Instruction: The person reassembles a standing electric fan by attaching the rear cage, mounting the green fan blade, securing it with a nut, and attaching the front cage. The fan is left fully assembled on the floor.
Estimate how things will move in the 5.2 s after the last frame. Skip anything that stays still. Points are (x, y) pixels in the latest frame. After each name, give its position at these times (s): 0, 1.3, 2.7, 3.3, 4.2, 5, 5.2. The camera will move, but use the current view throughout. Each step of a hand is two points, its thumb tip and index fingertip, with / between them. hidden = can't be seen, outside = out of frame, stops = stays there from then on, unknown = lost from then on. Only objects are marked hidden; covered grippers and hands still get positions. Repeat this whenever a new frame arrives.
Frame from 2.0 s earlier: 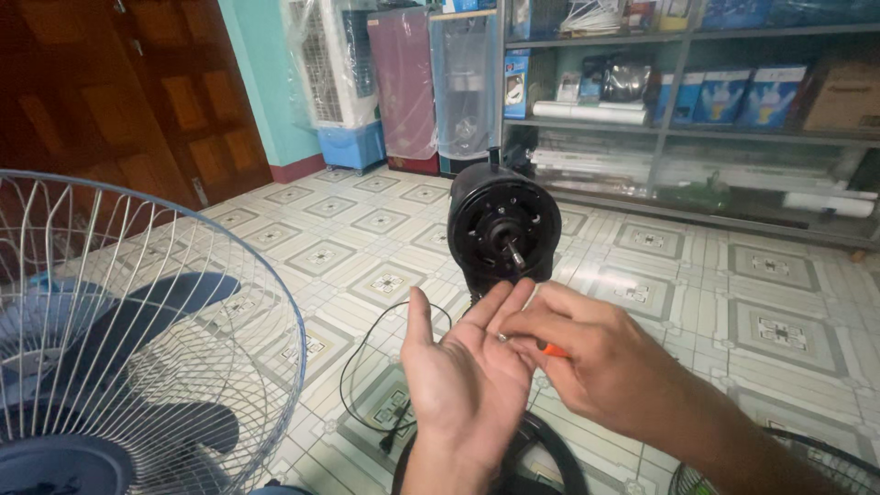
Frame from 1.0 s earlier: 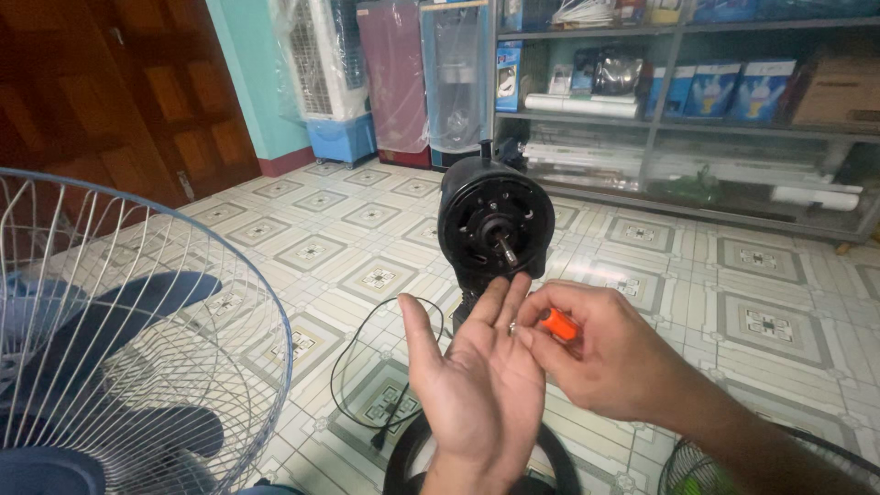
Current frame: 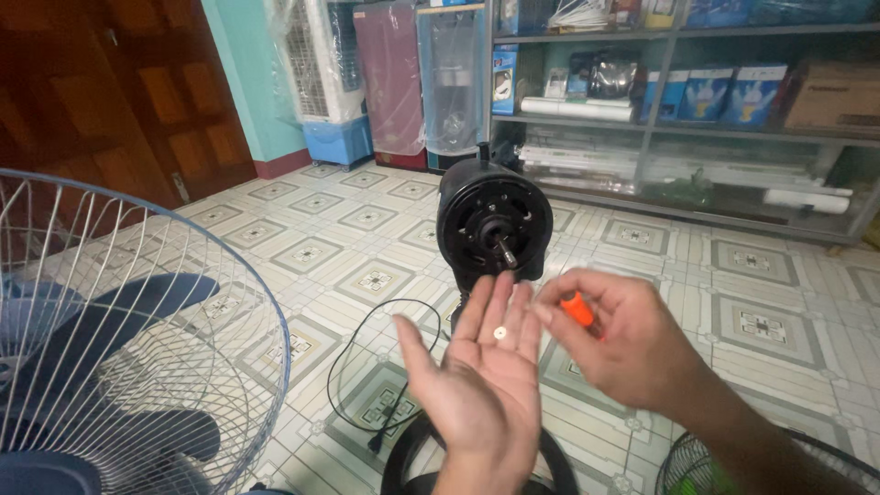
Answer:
orange screwdriver: (583, 313) (590, 258) (595, 239) (589, 250) (561, 264) (569, 261) (566, 254)
small silver screw: (531, 307) hidden (517, 226) (518, 227) stops
left hand: (398, 327)/(491, 291) (487, 208)/(465, 173) (515, 238)/(436, 185) stops
right hand: (544, 318)/(537, 313) (535, 248)/(530, 226) (601, 235)/(592, 226) (602, 261)/(609, 235) (565, 305)/(581, 276) (579, 296)/(607, 288) (569, 299)/(592, 256)

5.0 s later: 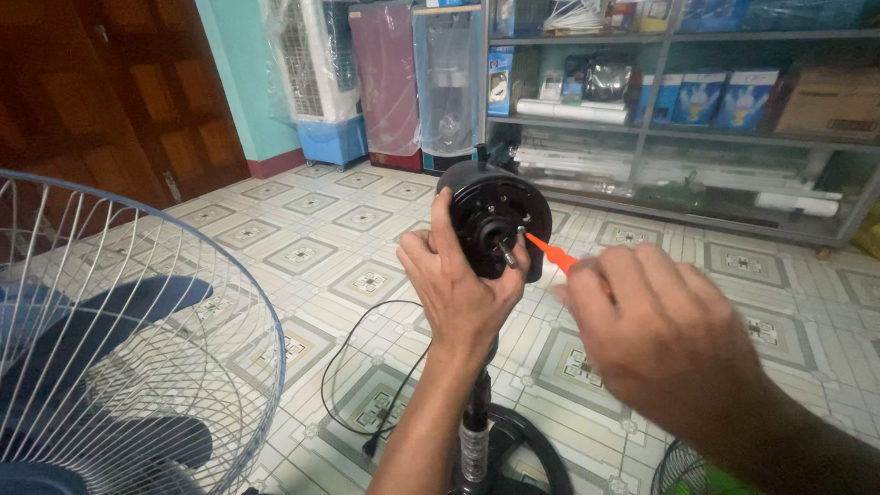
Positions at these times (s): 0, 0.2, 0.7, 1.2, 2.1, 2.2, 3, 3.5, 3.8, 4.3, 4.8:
orange screwdriver: (569, 265) (566, 258) (568, 273) (564, 272) (560, 272) (563, 271) (559, 267) (555, 275) (550, 270) (542, 274) (523, 372)
left hand: (519, 242)/(439, 186) (521, 243)/(441, 187) (533, 260)/(581, 239) (530, 255)/(581, 246) (537, 271)/(575, 268) (538, 263)/(576, 271) (536, 260)/(566, 254) (501, 197)/(467, 151) (512, 204)/(490, 169) (493, 186)/(469, 164) (459, 337)/(478, 323)
right hand: (579, 300)/(608, 293) (569, 304)/(592, 260) (554, 334)/(607, 306) (569, 325)/(603, 291) (570, 333)/(610, 304) (568, 349)/(581, 304) (590, 337)/(568, 285) (585, 314)/(561, 274) (584, 319)/(555, 284) (548, 321)/(548, 294) (506, 374)/(502, 353)

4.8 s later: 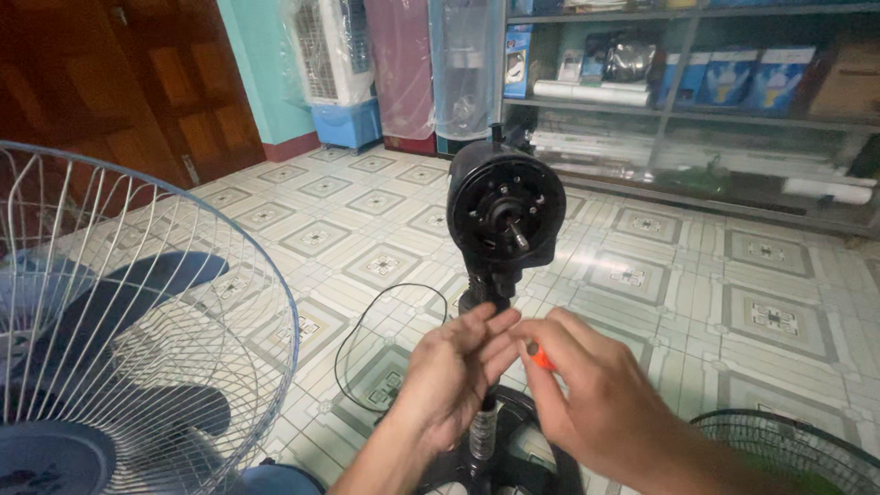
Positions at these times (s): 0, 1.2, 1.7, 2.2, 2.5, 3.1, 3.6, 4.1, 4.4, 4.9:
orange screwdriver: (542, 359) (519, 316) (530, 318) (532, 313) (550, 330) (562, 344) (587, 332) (533, 276) (530, 273) (517, 265)
small silver screw: hidden (498, 267) (501, 269) (485, 238) (480, 220) (478, 218) (481, 222) stops
left hand: (476, 322)/(494, 309) (486, 265)/(507, 278) (489, 264)/(497, 266) (480, 241)/(483, 236) (476, 229)/(472, 218) (475, 230)/(470, 220) (477, 226)/(449, 194) stops
right hand: (524, 360)/(521, 339) (501, 276)/(510, 271) (503, 281)/(509, 270) (499, 290)/(500, 265) (512, 302)/(515, 278) (517, 314)/(522, 282) (600, 324)/(580, 306) (523, 300)/(538, 280) (523, 297)/(536, 275) (496, 301)/(517, 270)

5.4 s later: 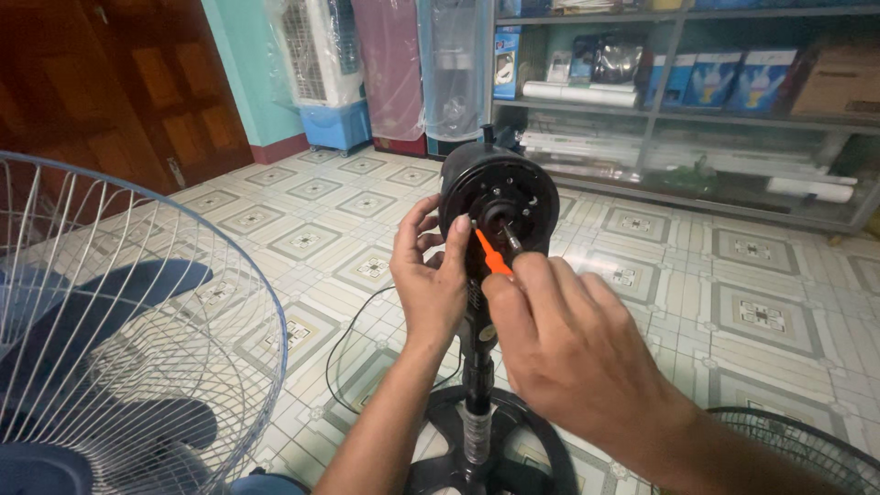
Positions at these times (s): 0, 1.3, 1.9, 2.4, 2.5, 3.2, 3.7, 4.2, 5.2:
orange screwdriver: (499, 269) (489, 271) (502, 265) (498, 265) (502, 262) (499, 233) (498, 237) (537, 253) (530, 257)
left hand: (466, 222)/(442, 198) (466, 228)/(489, 238) (478, 242)/(443, 159) (473, 230)/(444, 168) (473, 233)/(445, 169) (479, 229)/(447, 169) (480, 225)/(449, 170) (485, 228)/(455, 172) (484, 229)/(452, 178)
right hand: (500, 312)/(500, 286) (466, 315)/(509, 299) (472, 306)/(528, 294) (522, 318)/(515, 282) (529, 307)/(533, 293) (546, 266)/(551, 236) (530, 294)/(516, 250) (543, 278)/(562, 237) (567, 294)/(553, 270)

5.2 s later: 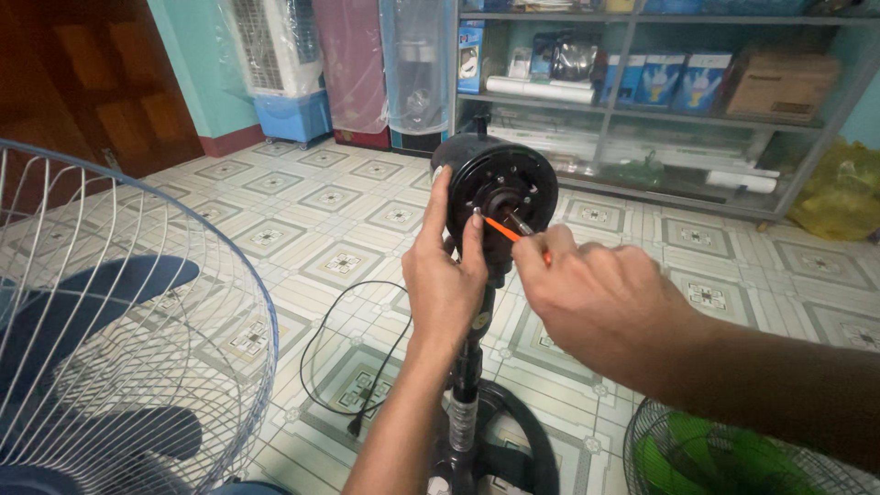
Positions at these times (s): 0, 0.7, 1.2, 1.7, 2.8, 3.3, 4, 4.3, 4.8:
orange screwdriver: (524, 243) (501, 240) (501, 243) (521, 247) (517, 238) (498, 238) (501, 240) (496, 243) (478, 261)
left hand: (475, 217)/(443, 166) (481, 222)/(440, 161) (481, 229)/(445, 163) (482, 229)/(441, 165) (479, 229)/(439, 167) (477, 229)/(436, 166) (473, 228)/(431, 167) (470, 226)/(429, 166) (467, 246)/(429, 169)
right hand: (561, 279)/(547, 255) (533, 304)/(522, 277) (525, 299)/(529, 258) (535, 297)/(584, 287) (527, 292)/(571, 274) (515, 298)/(531, 269) (544, 272)/(529, 252) (498, 262)/(517, 255) (507, 294)/(468, 270)

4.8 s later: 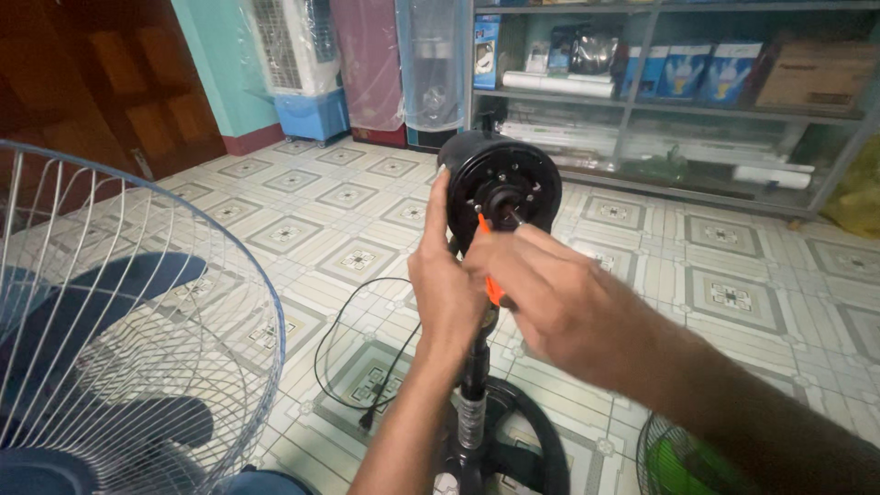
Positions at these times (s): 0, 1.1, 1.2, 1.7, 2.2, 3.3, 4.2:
orange screwdriver: (488, 261) (497, 248) (495, 245) (490, 249) (495, 249) (478, 227) (689, 266)
left hand: (478, 245)/(440, 167) (473, 246)/(437, 170) (475, 227)/(433, 168) (476, 229)/(436, 168) (472, 232)/(432, 170) (470, 245)/(435, 170) (601, 317)/(541, 255)
right hand: (517, 294)/(477, 270) (494, 291)/(483, 281) (511, 284)/(492, 270) (496, 325)/(472, 299) (476, 285)/(471, 265) (494, 294)/(480, 274) (638, 316)/(631, 296)

